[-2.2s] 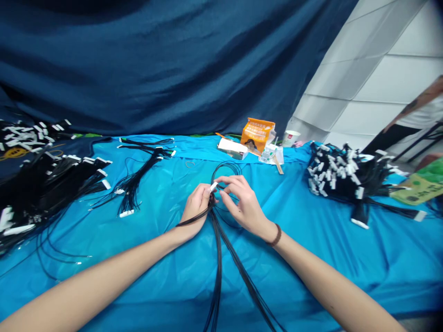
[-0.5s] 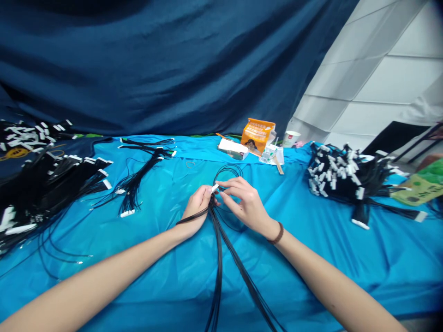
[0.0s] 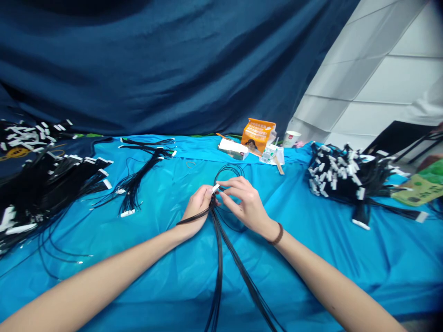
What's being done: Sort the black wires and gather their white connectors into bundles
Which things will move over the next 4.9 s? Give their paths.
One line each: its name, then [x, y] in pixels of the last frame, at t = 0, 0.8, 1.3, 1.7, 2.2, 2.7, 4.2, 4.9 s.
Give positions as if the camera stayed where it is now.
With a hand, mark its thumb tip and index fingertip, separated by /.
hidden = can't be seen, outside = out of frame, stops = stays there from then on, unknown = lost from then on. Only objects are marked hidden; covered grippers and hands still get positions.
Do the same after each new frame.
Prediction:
left hand: [213, 188]/[218, 195] [215, 190]/[220, 197] [212, 186]/[217, 192] [209, 188]/[211, 189] [211, 192]/[213, 190] stops
right hand: [221, 196]/[221, 202] [222, 193]/[222, 201] [222, 195]/[218, 191] [217, 209]/[208, 208] [219, 204]/[214, 202] [216, 206]/[210, 203] [226, 195]/[230, 202] [224, 197]/[226, 201]

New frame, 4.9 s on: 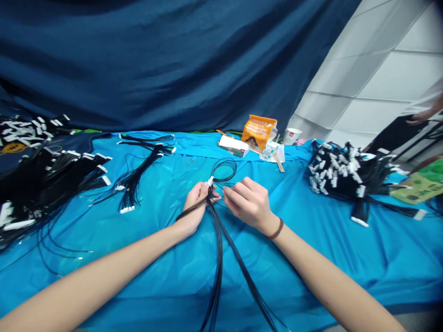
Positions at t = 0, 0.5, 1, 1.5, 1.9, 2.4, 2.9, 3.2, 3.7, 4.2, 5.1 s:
left hand: [212, 182]/[215, 189] [215, 187]/[219, 193] [216, 187]/[219, 194] [213, 186]/[213, 189] [213, 190]/[213, 190] [211, 187]/[214, 188] [206, 179]/[210, 186] [205, 179]/[209, 186] [203, 179]/[206, 186] [205, 179]/[209, 186] [211, 186]/[217, 189]
right hand: [225, 194]/[226, 198] [223, 195]/[223, 195] [222, 194]/[222, 197] [218, 205]/[212, 204] [216, 207]/[213, 208] [223, 192]/[217, 190] [237, 182]/[231, 173] [221, 209]/[226, 183] [298, 153]/[274, 157] unknown

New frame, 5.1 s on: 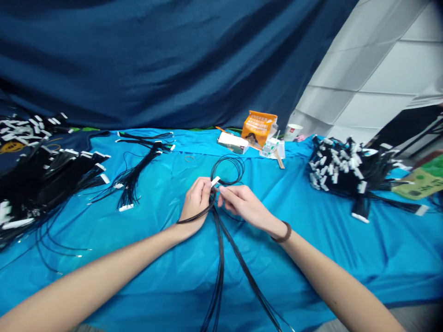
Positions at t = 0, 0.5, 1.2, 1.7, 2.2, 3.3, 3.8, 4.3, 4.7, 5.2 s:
black wire bundle with white connector: [213, 201] [213, 202] [211, 201] [211, 201] [213, 204] [212, 202] [202, 189] [203, 189] [211, 194] [212, 195]
left hand: [210, 183]/[216, 186] [211, 183]/[216, 186] [208, 181]/[214, 185] [209, 182]/[215, 186] [211, 184]/[216, 190] [214, 184]/[218, 190] [202, 179]/[204, 180] [203, 180]/[206, 179] [211, 186]/[212, 185] [213, 186]/[213, 186]
right hand: [219, 187]/[221, 207] [220, 184]/[221, 202] [221, 185]/[217, 198] [221, 183]/[221, 198] [222, 190]/[226, 201] [221, 190]/[219, 195] [219, 203]/[214, 201] [223, 195]/[219, 194] [217, 198]/[216, 198] [218, 197]/[216, 197]

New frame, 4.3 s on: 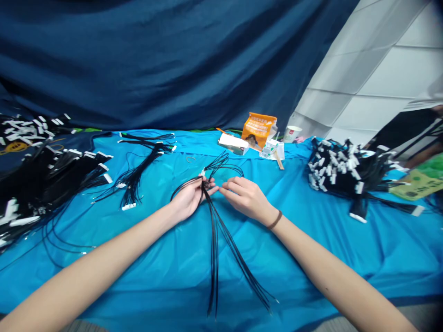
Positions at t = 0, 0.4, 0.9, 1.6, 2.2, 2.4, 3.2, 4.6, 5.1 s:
black wire bundle with white connector: [204, 188] [212, 194] [213, 195] [213, 194] [211, 194] [207, 192] [209, 194] stops
left hand: [204, 180]/[207, 179] [212, 186]/[213, 185] [214, 186]/[214, 185] [214, 187]/[215, 186] [212, 185]/[214, 184] [208, 184]/[210, 183] [212, 182]/[213, 185] [212, 180]/[215, 186] [213, 181]/[217, 187]
right hand: [223, 195]/[220, 194] [218, 197]/[217, 197] [218, 197]/[217, 197] [218, 198]/[214, 197] [217, 197]/[213, 195] [229, 181]/[226, 181] [221, 190]/[224, 196] unknown

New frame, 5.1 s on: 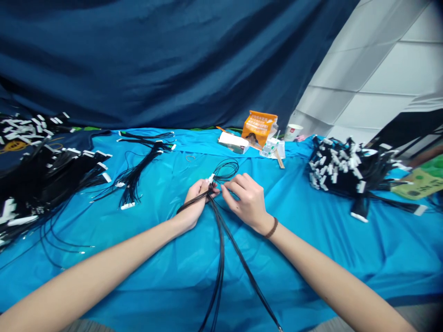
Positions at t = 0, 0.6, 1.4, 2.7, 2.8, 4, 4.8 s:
left hand: [212, 180]/[216, 186] [216, 183]/[219, 189] [216, 184]/[215, 186] [203, 173]/[209, 180] [204, 174]/[209, 180] [204, 175]/[209, 181] [212, 181]/[216, 186]
right hand: [223, 188]/[224, 192] [223, 189]/[222, 194] [218, 202]/[211, 203] [222, 189]/[223, 197] [222, 190]/[223, 197] [222, 190]/[222, 199] [224, 188]/[223, 191]

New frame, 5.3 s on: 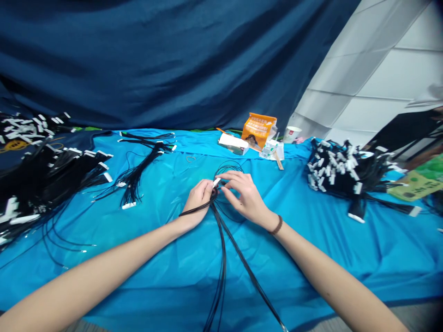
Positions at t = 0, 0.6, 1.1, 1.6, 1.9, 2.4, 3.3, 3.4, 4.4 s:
black wire bundle with white connector: [213, 198] [208, 192] [205, 188] [208, 191] stops
left hand: [215, 183]/[218, 189] [211, 179]/[214, 182] [205, 180]/[207, 180] [207, 183]/[209, 182] [209, 186]/[212, 184] [211, 187]/[213, 186] [211, 185]/[213, 186] [212, 184]/[214, 186] [211, 180]/[213, 184]
right hand: [223, 190]/[223, 194] [225, 192]/[218, 188] [225, 193]/[219, 190] [220, 198]/[213, 195] [218, 200]/[213, 198] [218, 200]/[215, 200] [256, 164]/[251, 158] [245, 172]/[239, 168] [226, 190]/[225, 191]

